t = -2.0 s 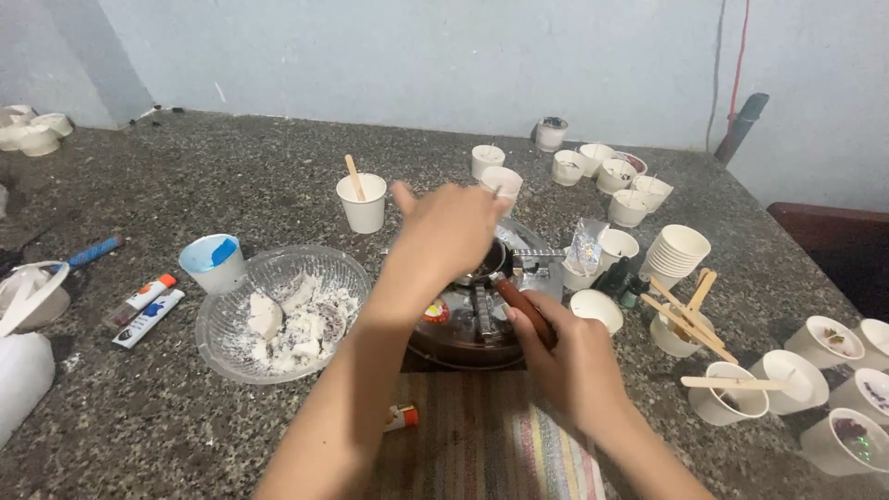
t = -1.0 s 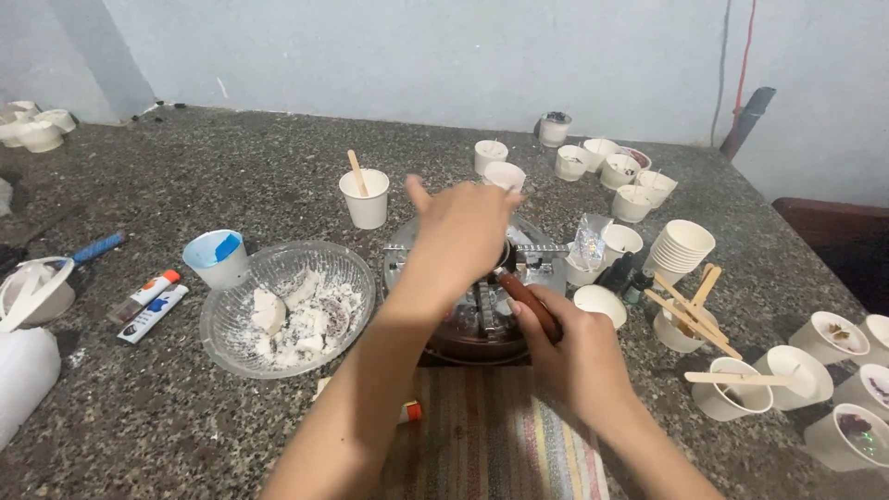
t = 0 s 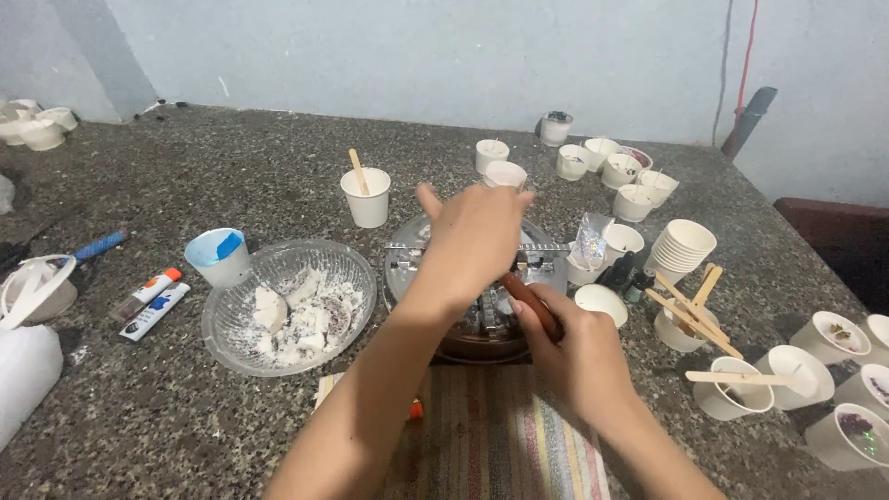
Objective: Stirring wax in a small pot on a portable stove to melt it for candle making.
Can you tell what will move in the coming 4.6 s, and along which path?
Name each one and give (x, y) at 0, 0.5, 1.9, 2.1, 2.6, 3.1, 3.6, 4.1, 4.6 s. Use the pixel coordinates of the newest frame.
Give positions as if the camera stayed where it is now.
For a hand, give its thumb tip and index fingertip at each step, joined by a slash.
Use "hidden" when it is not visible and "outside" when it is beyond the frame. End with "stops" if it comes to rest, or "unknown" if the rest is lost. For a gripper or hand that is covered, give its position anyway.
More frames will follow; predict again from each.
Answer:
small metal pot with wooden handle: (507, 275) (504, 261) (491, 257) (494, 262) (494, 262) (489, 254) (495, 256) (504, 258) (506, 260)
thin metal stirring spoon: hidden (500, 187) (497, 189) (495, 222) (493, 223) (486, 196) (498, 184) hidden hidden
left hand: (524, 198)/(525, 214) (505, 193)/(491, 240) (514, 194)/(506, 230) (517, 232)/(508, 260) (493, 233)/(497, 263) (498, 201)/(474, 233) (512, 186)/(491, 230) (511, 192)/(495, 230) (508, 191)/(496, 236)

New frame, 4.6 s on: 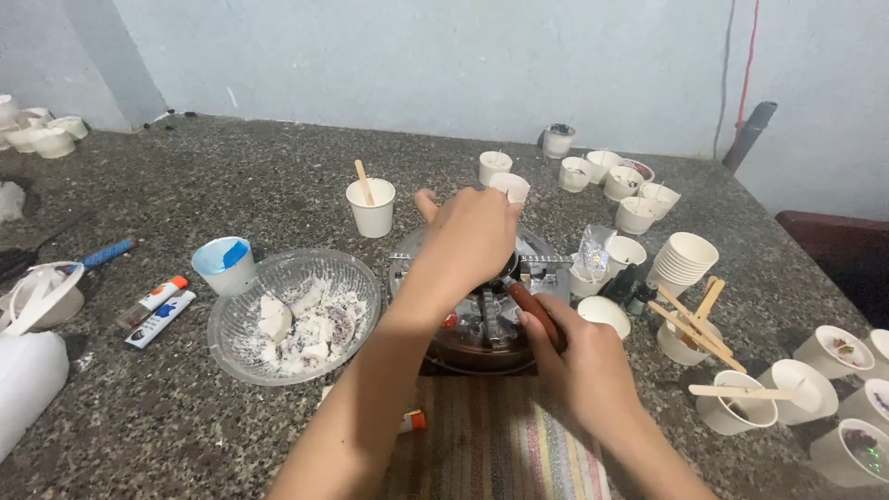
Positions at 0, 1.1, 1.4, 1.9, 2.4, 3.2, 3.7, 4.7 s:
thin metal stirring spoon: hidden hidden hidden hidden hidden (510, 205) (486, 195) (508, 207)
left hand: (512, 203)/(499, 247) (517, 193)/(506, 247) (502, 208)/(499, 253) (506, 193)/(504, 243) (511, 198)/(511, 252) (526, 217)/(515, 253) (476, 209)/(487, 232) (520, 219)/(501, 256)

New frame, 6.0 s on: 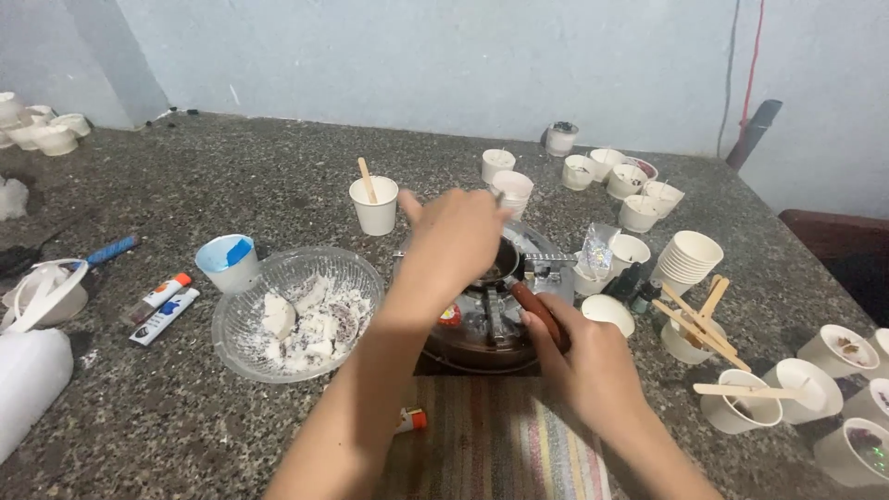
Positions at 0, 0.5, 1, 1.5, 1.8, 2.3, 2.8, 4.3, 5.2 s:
thin metal stirring spoon: (499, 200) (499, 199) (516, 205) (498, 196) (499, 195) (505, 199) (520, 201) (488, 194) (480, 207)
left hand: (484, 217)/(494, 234) (482, 222)/(490, 247) (532, 219)/(503, 257) (504, 216)/(504, 221) (485, 217)/(504, 229) (484, 222)/(500, 240) (529, 222)/(526, 255) (502, 199)/(493, 219) (501, 198)/(492, 236)
right hand: (528, 320)/(526, 308) (531, 316)/(525, 313) (529, 319)/(525, 313) (527, 320)/(525, 309) (527, 320)/(524, 308) (527, 319)/(527, 318) (528, 319)/(524, 312) (534, 313)/(527, 301) (548, 303)/(540, 282)

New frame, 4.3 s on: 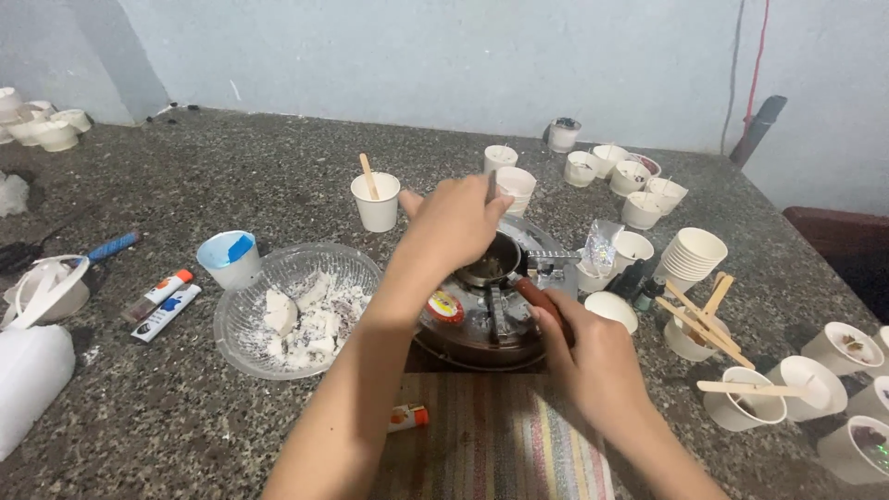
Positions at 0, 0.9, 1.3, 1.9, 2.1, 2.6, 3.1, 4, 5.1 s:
thin metal stirring spoon: (490, 190) (482, 203) (472, 191) (493, 196) (500, 198) (514, 199) (504, 198) (512, 199) (504, 233)
left hand: (505, 195)/(496, 215) (504, 194)/(495, 232) (493, 193)/(468, 223) (501, 194)/(473, 229) (506, 212)/(499, 247) (524, 205)/(515, 249) (523, 208)/(507, 242) (532, 212)/(516, 247) (540, 206)/(522, 239)
right hand: (537, 310)/(530, 298) (551, 299)/(543, 279) (544, 301)/(531, 289) (537, 307)/(527, 286) (537, 308)/(529, 292) (536, 309)/(529, 298) (536, 310)/(528, 296) (534, 313)/(524, 294) (548, 302)/(536, 290)

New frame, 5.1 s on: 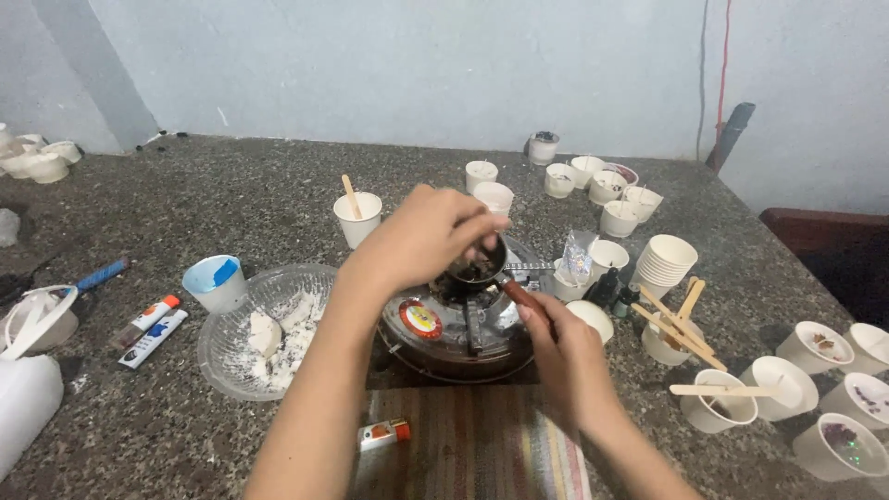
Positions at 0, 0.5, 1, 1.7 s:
thin metal stirring spoon: (475, 250) (455, 227) (442, 261) (452, 259)
left hand: (507, 223)/(494, 254) (458, 184)/(461, 222) (395, 229)/(421, 246) (431, 254)/(442, 253)

